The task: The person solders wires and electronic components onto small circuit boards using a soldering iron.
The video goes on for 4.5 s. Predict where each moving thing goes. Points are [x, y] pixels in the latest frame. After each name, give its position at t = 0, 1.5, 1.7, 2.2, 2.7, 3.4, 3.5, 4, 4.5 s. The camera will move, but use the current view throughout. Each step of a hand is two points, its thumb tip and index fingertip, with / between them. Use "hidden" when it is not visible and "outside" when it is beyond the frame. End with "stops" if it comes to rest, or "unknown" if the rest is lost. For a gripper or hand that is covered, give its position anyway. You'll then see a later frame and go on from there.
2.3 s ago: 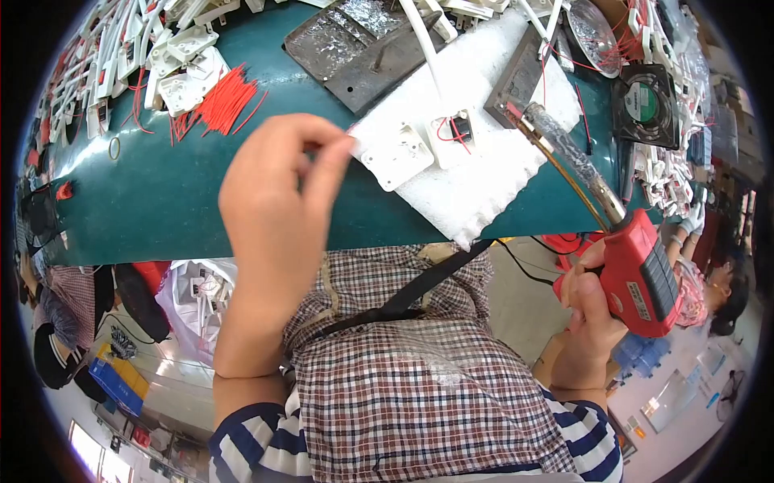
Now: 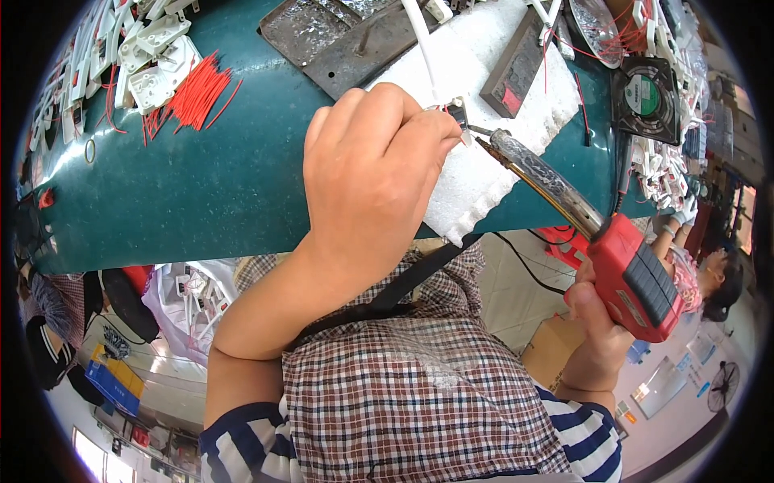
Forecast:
red soldering gun: [614, 248] [672, 266] [698, 272] [605, 162] [579, 161] [609, 144] [635, 207] [550, 284] [541, 271]
white switch cover with stem and wires: [455, 116] hidden [594, 113] [485, 153] [407, 143] [338, 130] [351, 130] [357, 138] [362, 142]
left hand: [442, 140]/[443, 130] [495, 80]/[566, 78] [504, 142]/[568, 83] [493, 193]/[469, 122] [434, 172]/[407, 126] [376, 134]/[344, 112] [377, 131]/[348, 112] [381, 136]/[352, 116] [384, 145]/[355, 123]
right hand: [576, 290]/[615, 240] [628, 288]/[624, 278] [641, 275]/[647, 258] [510, 177]/[569, 154] [462, 182]/[511, 151] [484, 203]/[518, 162] [515, 251]/[545, 202] [495, 316]/[506, 301] [482, 310]/[492, 289]

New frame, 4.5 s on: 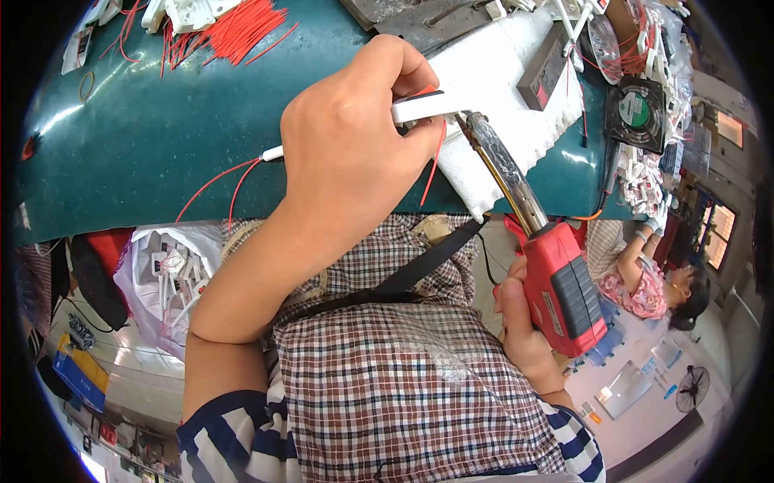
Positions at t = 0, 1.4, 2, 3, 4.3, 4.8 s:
red soldering gun: [550, 251] [559, 268] [603, 180] [638, 160] [571, 254] [603, 275]
left hand: [432, 115]/[416, 87] [435, 108]/[417, 84] [434, 105]/[416, 80] [434, 129]/[429, 128] [444, 140]/[440, 138] [441, 141]/[438, 138]
right hand: [494, 288]/[504, 268] [512, 295]/[519, 285] [428, 234]/[508, 179] [540, 185]/[565, 161] [553, 267]/[564, 258] [566, 284]/[577, 276]

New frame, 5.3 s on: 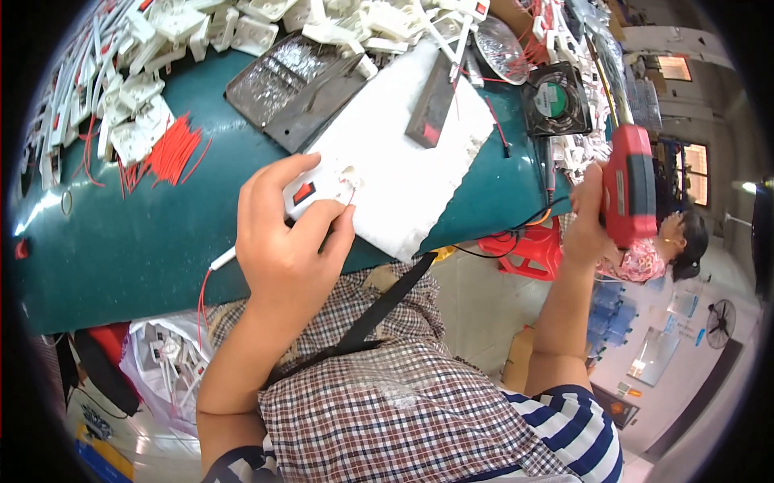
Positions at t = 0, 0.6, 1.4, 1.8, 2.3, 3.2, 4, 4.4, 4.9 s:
red soldering gun: [629, 157] [595, 131] [522, 96] [524, 97] [631, 137] [595, 207] [609, 217] [608, 161] [551, 110]
white switch cover with stem and wires: [305, 194] [303, 191] [300, 191] [300, 194] [299, 196] [161, 287] hidden hidden hidden
white square plastic base: [343, 182] [349, 184] [349, 185] [350, 186] [349, 190] [183, 269] hidden hidden hidden
white switch cover with stem and wires: hidden hidden outside outside outside hidden outside [505, 61] [477, 161]
left hand: [335, 215]/[328, 213] [335, 213]/[331, 208] [333, 209]/[333, 205] [334, 213]/[332, 207] [332, 214]/[331, 210] [192, 299]/[169, 250] [433, 34]/[439, 29] outside [494, 61]/[461, 30]
right hand: [584, 170]/[589, 162] [572, 152]/[568, 148] [543, 116]/[542, 94] [553, 112]/[544, 91] [598, 164]/[597, 147] [551, 231]/[559, 207] [567, 237]/[576, 213] [534, 172]/[566, 149] [461, 158]/[488, 119]

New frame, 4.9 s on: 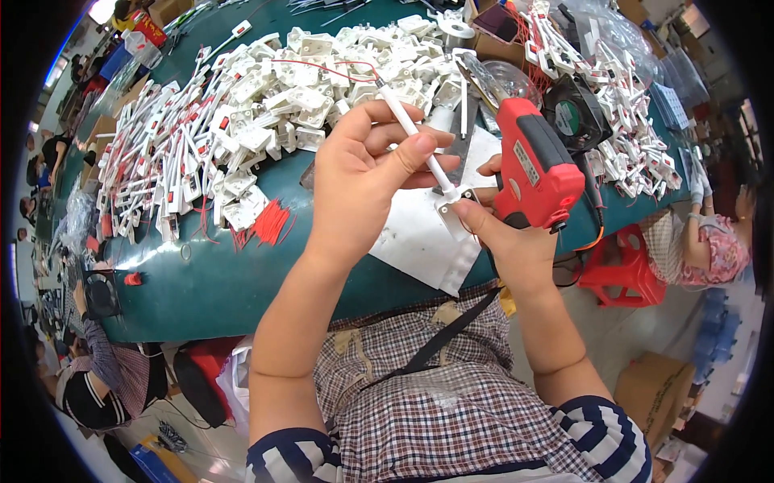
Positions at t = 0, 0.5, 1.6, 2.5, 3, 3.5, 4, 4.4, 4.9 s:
red soldering gun: [527, 139] [514, 174] [499, 189] [577, 258] [566, 259] [575, 246] [576, 247] [576, 244] [600, 238]
white switch cover with stem and wires: [457, 205] [423, 234] [422, 242] [419, 238] [420, 237] [421, 237] hidden hidden hidden
left hand: [430, 133]/[418, 113] [407, 167]/[396, 148] [418, 250]/[417, 240] [410, 246]/[410, 238] stops
right hand: [457, 205]/[481, 166] [458, 234]/[494, 193] [444, 248]/[464, 219] [551, 311]/[557, 280] [545, 309]/[549, 283] [558, 303]/[560, 270] [555, 299]/[570, 251] [557, 290]/[579, 243] [566, 295]/[615, 214]

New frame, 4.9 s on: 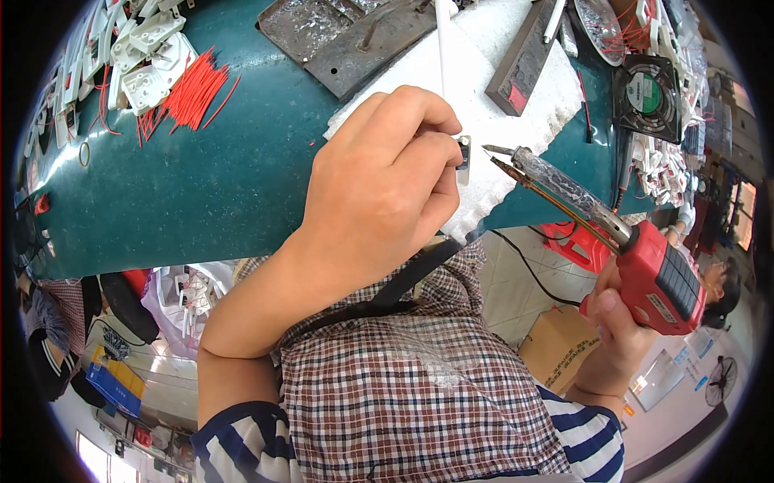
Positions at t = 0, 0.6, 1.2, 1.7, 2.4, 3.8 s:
red soldering gun: [643, 251] [646, 251] [645, 257] [631, 259] [613, 254] [650, 249]
short red wire: [224, 104] [224, 104] [241, 78] [454, 162] hidden hidden
right hand: [596, 297]/[657, 228] [601, 295]/[646, 231] [608, 289]/[623, 255] [591, 301]/[616, 249] [571, 301]/[587, 268] [614, 278]/[616, 256]

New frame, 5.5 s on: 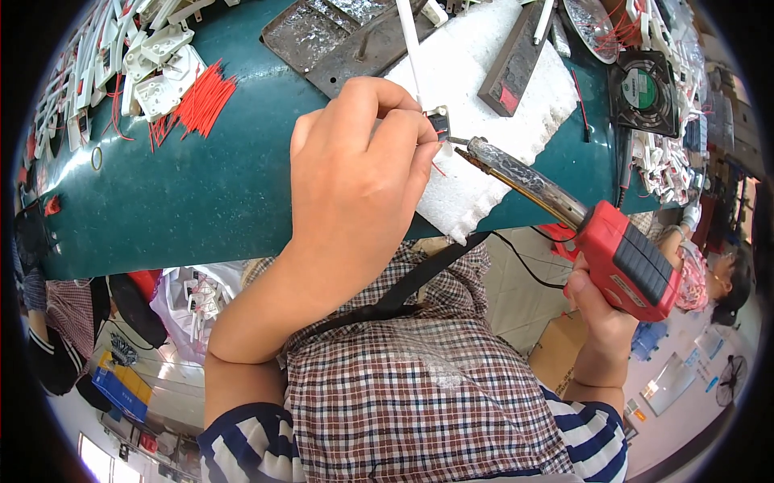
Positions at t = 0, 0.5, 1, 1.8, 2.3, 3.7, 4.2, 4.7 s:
red soldering gun: [602, 234] [610, 235] [635, 239] [637, 232] [489, 128] [577, 267] [570, 288] [561, 306]
white square plastic base: hidden hidden hidden outside [373, 158] [357, 112] [358, 122] [345, 126]
left hand: [424, 147]/[422, 138] [425, 147]/[423, 137] [333, 69]/[328, 46] [246, 2]/outside [385, 176]/[361, 154] [370, 134]/[354, 91] [370, 136]/[356, 93] [361, 139]/[343, 99]
right hand: [572, 275]/[614, 220] [575, 277]/[633, 218] [593, 272]/[631, 224] [594, 256]/[589, 248] [452, 182]/[512, 152] [561, 294]/[601, 257] [556, 308]/[591, 279] [550, 319]/[586, 290]

